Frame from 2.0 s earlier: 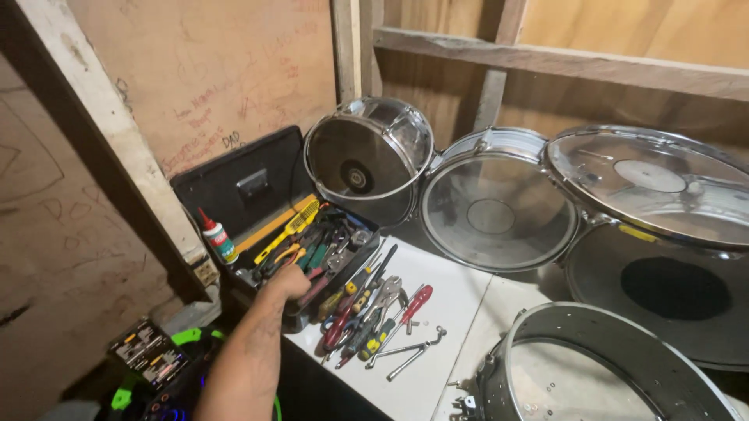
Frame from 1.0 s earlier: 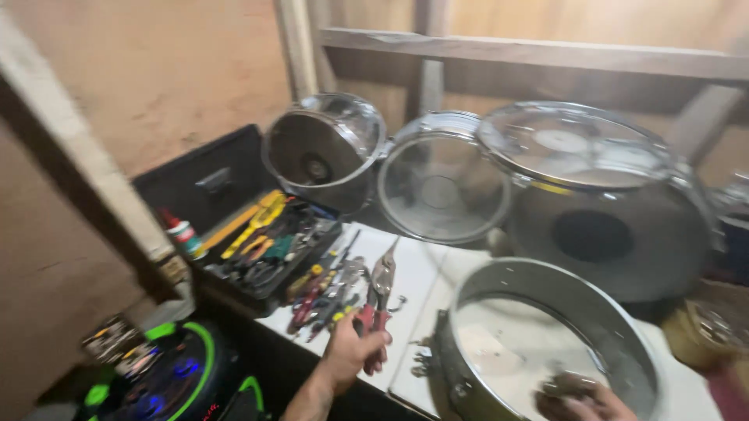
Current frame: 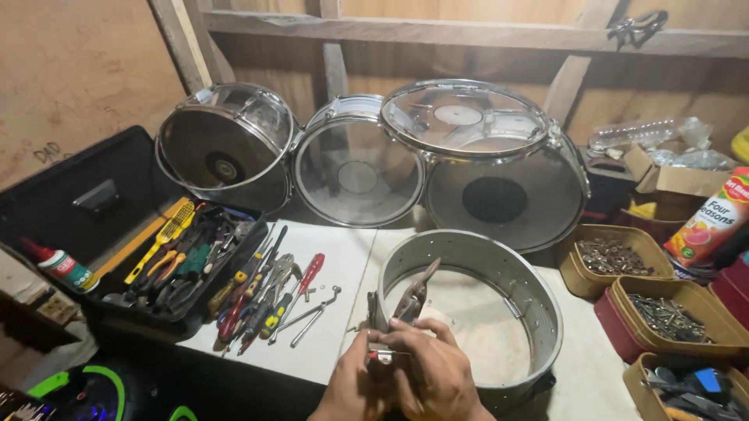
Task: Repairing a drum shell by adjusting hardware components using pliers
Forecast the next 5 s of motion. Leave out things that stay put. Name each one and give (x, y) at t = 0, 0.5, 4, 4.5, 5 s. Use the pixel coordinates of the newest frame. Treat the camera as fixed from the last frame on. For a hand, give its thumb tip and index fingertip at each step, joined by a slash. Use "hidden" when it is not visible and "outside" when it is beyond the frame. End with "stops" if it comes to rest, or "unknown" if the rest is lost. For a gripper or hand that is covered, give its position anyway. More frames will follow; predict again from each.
red-handled tin snips: (404, 313) (386, 319) outside (461, 350) (469, 329)
small metal drum bracket: (389, 355) (448, 327) (535, 339) (542, 346) (539, 357)
left hand: (401, 376)/(390, 343) (400, 353)/(407, 343) outside (410, 375)/(451, 316) (425, 325)/(466, 302)
right hand: (397, 362)/(391, 342) (452, 334)/(450, 323) (550, 344)/(538, 332) (550, 359)/(548, 337) (548, 366)/(546, 340)

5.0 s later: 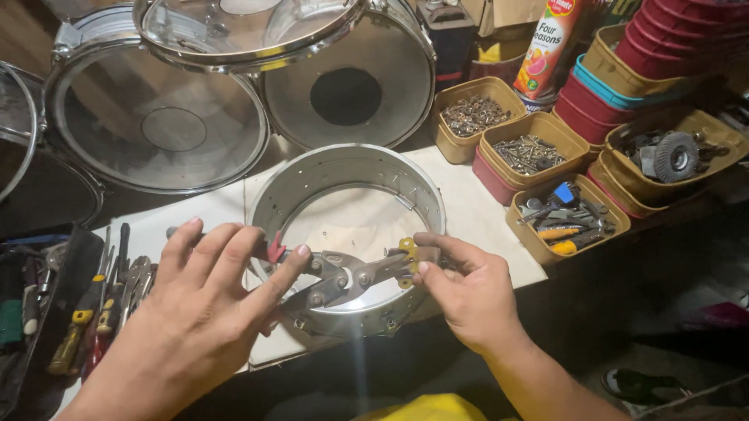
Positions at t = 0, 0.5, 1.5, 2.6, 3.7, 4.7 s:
red-handled tin snips: (318, 281) (312, 279) (312, 287) (310, 290) (191, 338) (205, 397)
small metal drum bracket: (414, 260) (408, 263) (403, 271) (402, 270) (178, 281) (227, 308)
left hand: (269, 299)/(300, 254) (238, 287)/(297, 255) (255, 295)/(304, 263) (271, 307)/(265, 264) (226, 366)/(236, 369) outside
right hand: (423, 266)/(417, 239) (418, 272)/(410, 245) (414, 281)/(405, 256) (419, 274)/(407, 255) (165, 412)/(176, 411) (242, 322)/(233, 299)

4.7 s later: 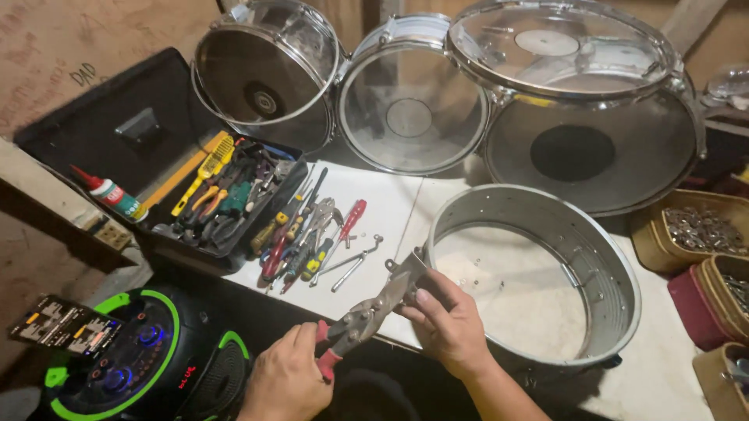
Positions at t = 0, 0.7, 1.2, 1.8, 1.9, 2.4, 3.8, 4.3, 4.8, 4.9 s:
red-handled tin snips: (349, 331) (371, 344) (377, 352) (377, 352) (369, 346) (363, 343) (350, 314) (346, 302) stops
small metal drum bracket: (408, 275) (434, 296) (448, 296) (453, 305) (453, 315) (440, 309) (446, 317) (447, 320) stops
left hand: (328, 357)/(319, 342) (350, 381)/(341, 322) (355, 399)/(354, 335) (351, 365)/(333, 312) (344, 355)/(326, 306) (308, 360)/(320, 298) (303, 326)/(317, 259) (297, 312)/(319, 247) (306, 291)/(307, 268) (302, 292)/(303, 273)
right hand: (419, 293)/(412, 270) (452, 298)/(435, 296) (461, 291)/(447, 294) (466, 301)/(450, 294) (461, 313)/(447, 300) (448, 334)/(441, 314) (446, 335)/(439, 322) (448, 341)/(439, 326) (445, 343)/(436, 335) (446, 342)/(434, 335)

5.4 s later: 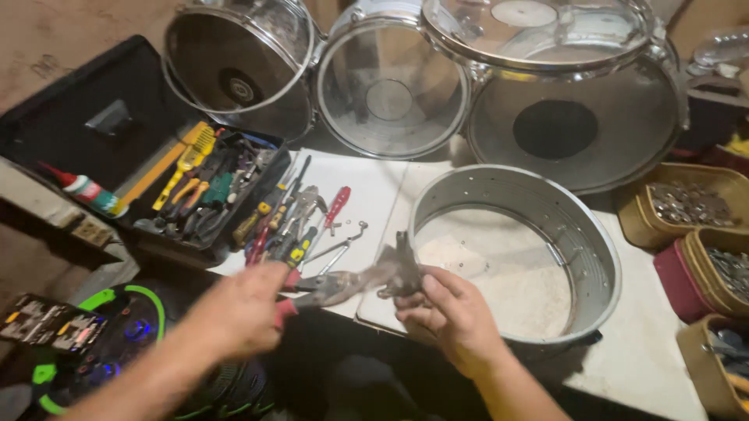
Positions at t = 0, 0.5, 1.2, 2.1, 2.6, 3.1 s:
red-handled tin snips: (314, 291) (339, 296) (334, 297) (320, 332) (317, 328) (326, 328)
small metal drum bracket: (401, 271) (353, 236) (349, 237) (397, 296) (397, 299) (396, 304)
left hand: (281, 313)/(290, 285) (344, 322)/(351, 326) (336, 321)/(342, 327) (280, 347)/(281, 308) (254, 359)/(271, 291) (274, 351)/(280, 294)
right hand: (420, 287)/(405, 277) (314, 321)/(316, 323) (312, 323)/(314, 327) (415, 285)/(405, 299) (414, 284)/(404, 304) (413, 291)/(406, 308)

